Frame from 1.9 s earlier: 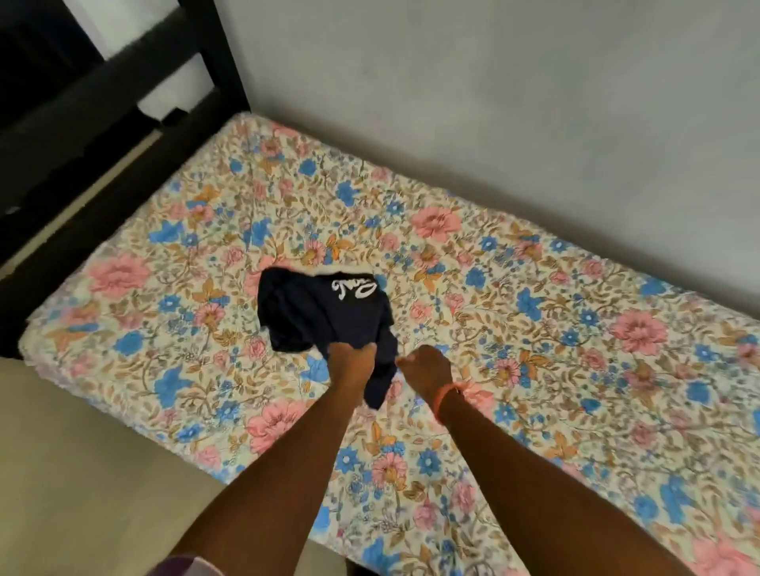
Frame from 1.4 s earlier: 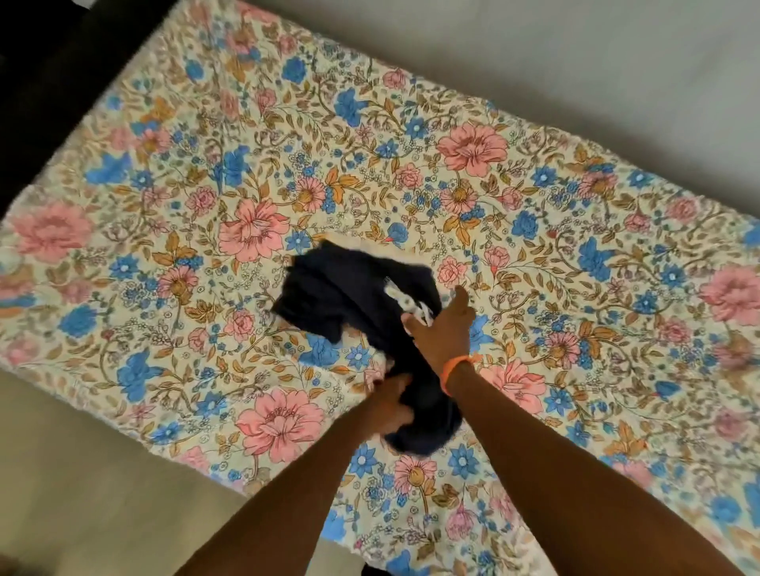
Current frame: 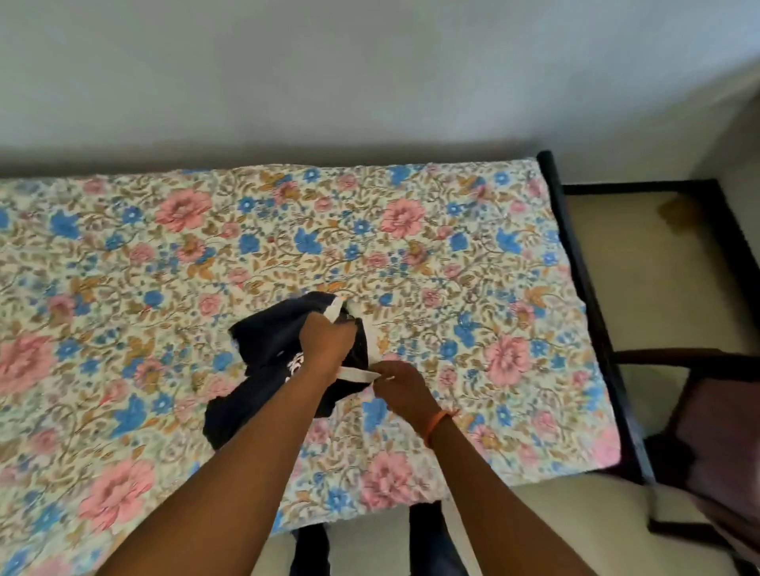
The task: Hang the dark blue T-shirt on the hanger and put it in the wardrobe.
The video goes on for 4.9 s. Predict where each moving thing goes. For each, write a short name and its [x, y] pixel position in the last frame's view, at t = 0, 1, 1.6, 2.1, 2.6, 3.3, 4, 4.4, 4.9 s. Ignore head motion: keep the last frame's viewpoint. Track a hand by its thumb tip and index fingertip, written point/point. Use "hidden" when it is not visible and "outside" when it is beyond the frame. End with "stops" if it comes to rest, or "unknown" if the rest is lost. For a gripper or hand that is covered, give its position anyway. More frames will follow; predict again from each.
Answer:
dark blue T-shirt: [279, 356] [371, 344] [388, 363] [376, 400] [392, 406] [330, 393] [364, 406] [400, 491] [471, 483]
metal wire hanger: hidden hidden [507, 256] [543, 76] outside outside [369, 156] [434, 282] [517, 197]
left hand: [345, 321]/[317, 315] [396, 327]/[388, 332] [379, 258]/[368, 268] [274, 115]/[288, 168] [238, 94]/[254, 126] [243, 32]/[279, 103] outside [351, 14]/[230, 75] [452, 106]/[446, 182]
right hand: [376, 383]/[366, 380] [464, 297]/[464, 310] [560, 221]/[571, 228] [560, 137]/[571, 163] [716, 3]/[736, 80] [658, 37]/[666, 94] [432, 222]/[579, 291] [450, 310]/[475, 356] [524, 201]/[664, 246]

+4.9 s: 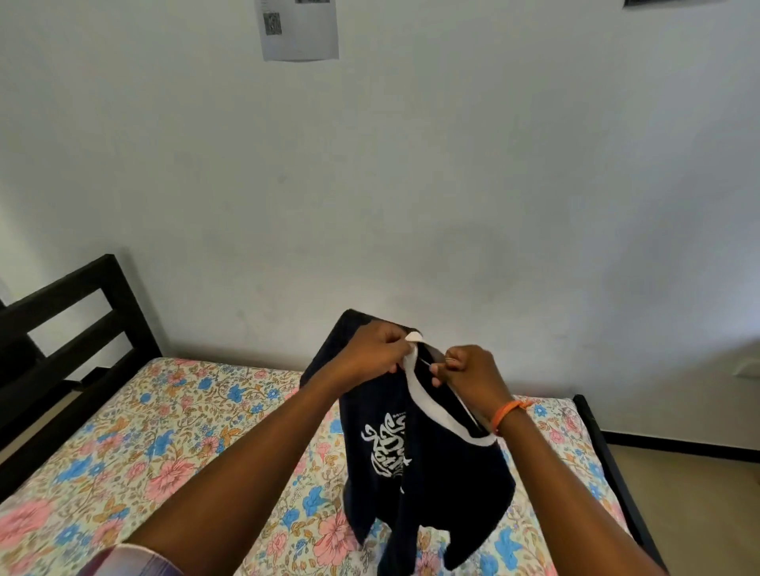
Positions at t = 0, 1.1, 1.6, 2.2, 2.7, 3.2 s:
dark blue T-shirt: [416, 457] [465, 456] [535, 453] [663, 465] hidden hidden
metal wire hanger: [430, 366] [491, 338] [577, 314] outside hidden hidden
left hand: [409, 345]/[409, 358] [409, 346]/[414, 334] [503, 314]/[503, 321] [637, 312]/[646, 316] outside unknown
right hand: [439, 371]/[458, 378] [489, 331]/[523, 328] [598, 333]/[611, 344] outside unknown

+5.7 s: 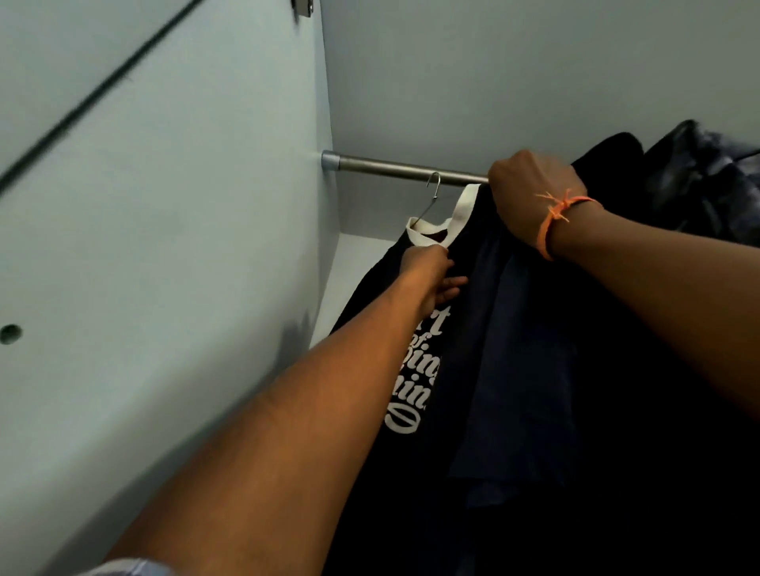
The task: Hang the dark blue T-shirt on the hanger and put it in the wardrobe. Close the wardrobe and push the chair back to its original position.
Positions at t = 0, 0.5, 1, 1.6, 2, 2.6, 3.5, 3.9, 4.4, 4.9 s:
dark blue T-shirt: [463, 392] [482, 379] [471, 369] [487, 395] hidden hidden hidden hidden hidden hidden
metal wire hanger: [432, 202] [446, 184] [443, 190] hidden hidden hidden hidden hidden hidden hidden
left hand: [437, 257]/[445, 252] [465, 244]/[467, 217] [449, 236]/[465, 220] [479, 248]/[500, 252] [551, 182]/[640, 195] unknown

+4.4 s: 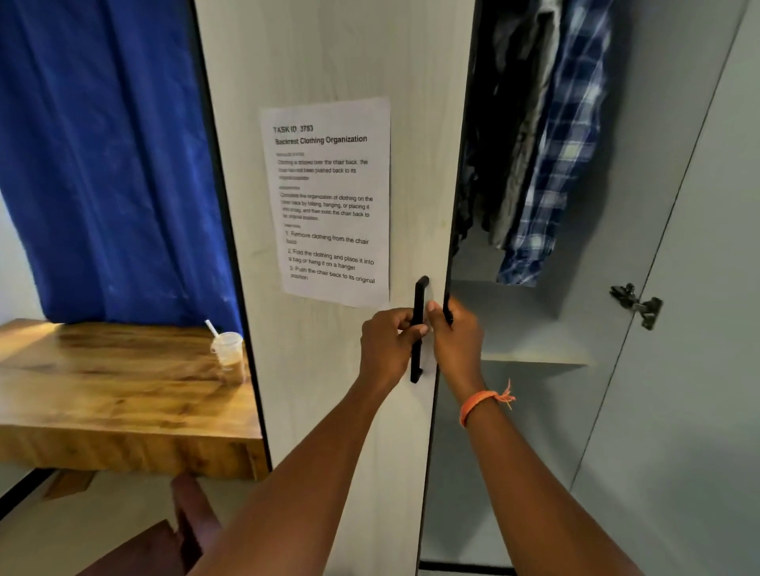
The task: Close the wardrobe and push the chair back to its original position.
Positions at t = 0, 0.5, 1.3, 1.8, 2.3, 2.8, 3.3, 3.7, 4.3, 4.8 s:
wardrobe door with paper sheet: [338, 279] [363, 262] [365, 321] [365, 321] [365, 321] [365, 321] [365, 321] [361, 291] [355, 301] [345, 299]
wardrobe door with keyhole: [695, 380] [695, 380] [695, 380] outside outside [597, 331] [582, 304] [565, 297] [566, 299] [554, 295]
left hand: [424, 325]/[426, 323] [441, 293]/[438, 298] [462, 380]/[459, 356] [621, 460]/[636, 441] [687, 447]/[693, 442] [517, 373]/[528, 408] [427, 318]/[420, 312] [437, 301]/[436, 294] [428, 307]/[438, 308] [427, 297]/[432, 304]
right hand: [433, 303]/[435, 323] [439, 277]/[436, 282] [529, 381]/[521, 380] outside outside [553, 392]/[545, 406] [509, 339]/[504, 343] [473, 314]/[475, 318] [466, 306]/[470, 315] [458, 296]/[465, 307]

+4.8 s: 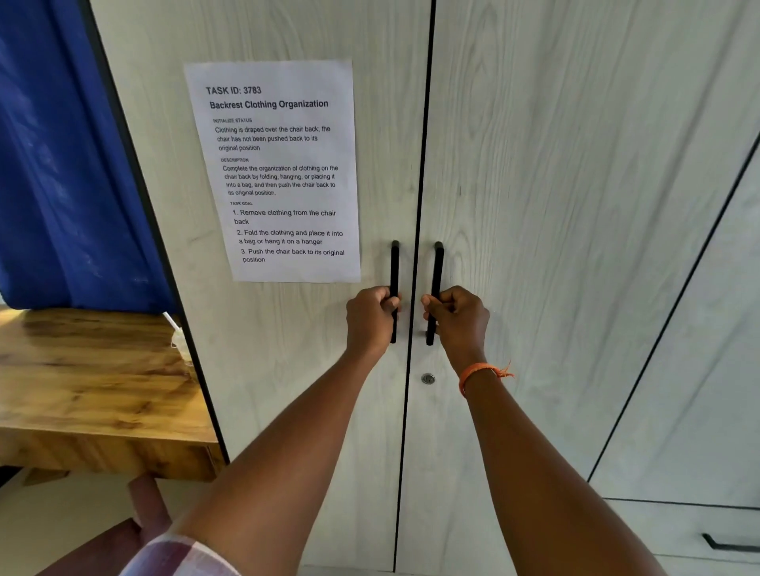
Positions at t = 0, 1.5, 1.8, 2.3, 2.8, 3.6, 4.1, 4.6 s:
wardrobe door with paper sheet: [297, 297] [302, 448] stops
wardrobe door with keyhole: [546, 291] [418, 538] [418, 538] [418, 538] [418, 538] [418, 538] hidden hidden
maroon plastic chair: [113, 534] [113, 534] outside outside outside outside outside outside
left hand: [390, 298]/[396, 306] outside outside outside outside outside outside outside
right hand: [425, 298]/[434, 312] outside outside outside outside outside outside outside

